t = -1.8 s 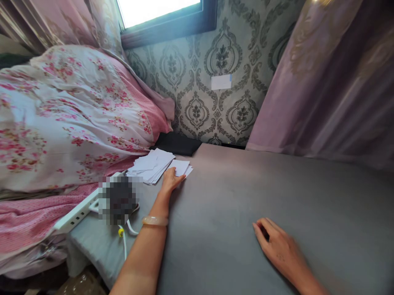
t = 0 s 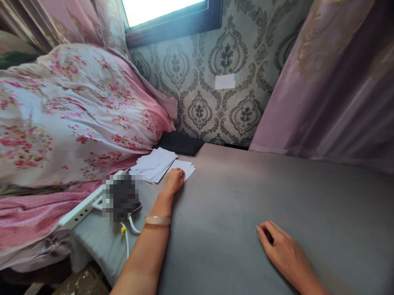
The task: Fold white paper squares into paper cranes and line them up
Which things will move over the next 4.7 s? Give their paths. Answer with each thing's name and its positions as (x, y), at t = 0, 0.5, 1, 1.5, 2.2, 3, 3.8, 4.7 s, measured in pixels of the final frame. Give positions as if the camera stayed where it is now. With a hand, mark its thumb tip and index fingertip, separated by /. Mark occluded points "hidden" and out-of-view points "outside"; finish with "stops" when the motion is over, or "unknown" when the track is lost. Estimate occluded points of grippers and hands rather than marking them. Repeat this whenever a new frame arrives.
white paper square: (182, 168) (178, 158) (241, 214) (260, 228) (256, 221) (258, 219) (255, 215) (260, 219)
left hand: (183, 176)/(186, 177) (172, 161)/(175, 157) (224, 187)/(226, 187) (254, 216)/(249, 215) (243, 214)/(244, 213) (241, 215)/(238, 219) (239, 214)/(235, 219) (256, 230)/(259, 223)
right hand: (258, 229)/(263, 238) (257, 228)/(262, 237) (275, 219)/(262, 220) (264, 223)/(262, 221) (276, 235)/(261, 222) (269, 225)/(270, 235) (267, 223)/(274, 235) (277, 230)/(262, 215)

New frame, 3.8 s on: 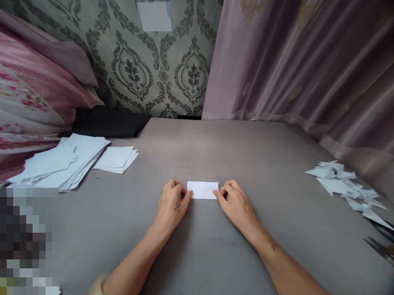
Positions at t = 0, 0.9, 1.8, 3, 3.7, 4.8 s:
white paper square: (203, 190) (206, 191) (209, 177) (201, 200) (199, 195) (209, 195)
left hand: (190, 191)/(187, 197) (205, 202)/(209, 193) (205, 181)/(207, 186) (198, 182)/(200, 182) (198, 184)/(198, 179) (194, 192)/(196, 184)
right hand: (216, 190)/(222, 199) (224, 193)/(212, 183) (233, 183)/(227, 178) (207, 206)/(204, 214) (210, 206)/(210, 215) (217, 204)/(210, 204)

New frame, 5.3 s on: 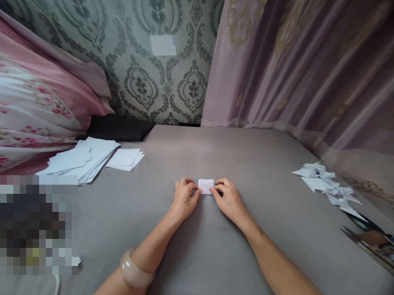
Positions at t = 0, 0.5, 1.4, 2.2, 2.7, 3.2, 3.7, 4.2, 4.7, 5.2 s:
left hand: (200, 190)/(200, 191) (199, 190)/(197, 191) (201, 189)/(199, 188) (206, 189)/(207, 189) (205, 186)/(203, 178) (201, 187)/(205, 185) (204, 194)/(205, 194) stops
right hand: (212, 188)/(211, 192) (211, 188)/(213, 194) (213, 188)/(211, 178) (214, 190)/(220, 171) (214, 188)/(215, 178) (217, 192)/(207, 190) (216, 193)/(212, 193) stops

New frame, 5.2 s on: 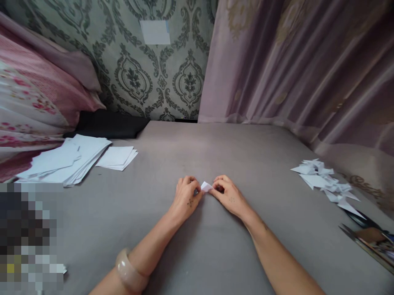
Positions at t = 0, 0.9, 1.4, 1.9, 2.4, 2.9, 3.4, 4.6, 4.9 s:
left hand: (202, 191)/(200, 192) (205, 185)/(206, 184) (208, 187)/(212, 187) (205, 187)/(207, 185) (201, 195)/(206, 191) (202, 187)/(204, 189) (204, 188)/(204, 190) (201, 185)/(199, 189) (201, 184)/(198, 189)
right hand: (210, 189)/(212, 191) (209, 190)/(205, 191) (210, 187)/(209, 192) (210, 191)/(203, 191) (211, 191)/(205, 192) (211, 186)/(208, 190) (212, 188)/(209, 192) (209, 183)/(212, 189) (210, 184)/(216, 188)

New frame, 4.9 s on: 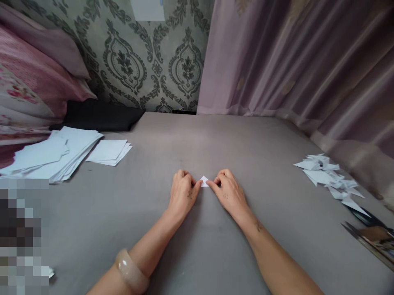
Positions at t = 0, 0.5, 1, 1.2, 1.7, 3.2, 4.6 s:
white paper square: (204, 182) (205, 183) (201, 182) (202, 182) (199, 182) (206, 190) (220, 185)
left hand: (199, 181)/(195, 186) (200, 182)/(196, 186) (193, 183)/(191, 185) (191, 183)/(190, 185) (189, 183)/(193, 183) (197, 192)/(201, 179) (222, 178)/(219, 168)
right hand: (209, 181)/(214, 185) (213, 182)/(203, 180) (205, 194)/(197, 184) (201, 199)/(195, 186) (206, 196)/(197, 188) (221, 183)/(213, 174) (226, 183)/(220, 181)

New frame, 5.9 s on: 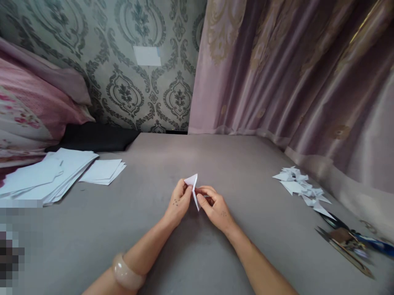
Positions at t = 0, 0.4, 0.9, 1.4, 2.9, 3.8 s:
white paper square: (193, 188) (196, 193) (200, 197) (200, 195) (203, 193) (201, 196)
left hand: (194, 185)/(193, 187) (194, 186)/(196, 188) (202, 192)/(194, 180) (196, 183)/(198, 191) (202, 188)/(208, 184) (202, 192)/(199, 191)
right hand: (198, 196)/(194, 192) (203, 191)/(197, 191) (202, 192)/(199, 191) (202, 193)/(200, 191) (204, 191)/(204, 185) (199, 196)/(202, 184)

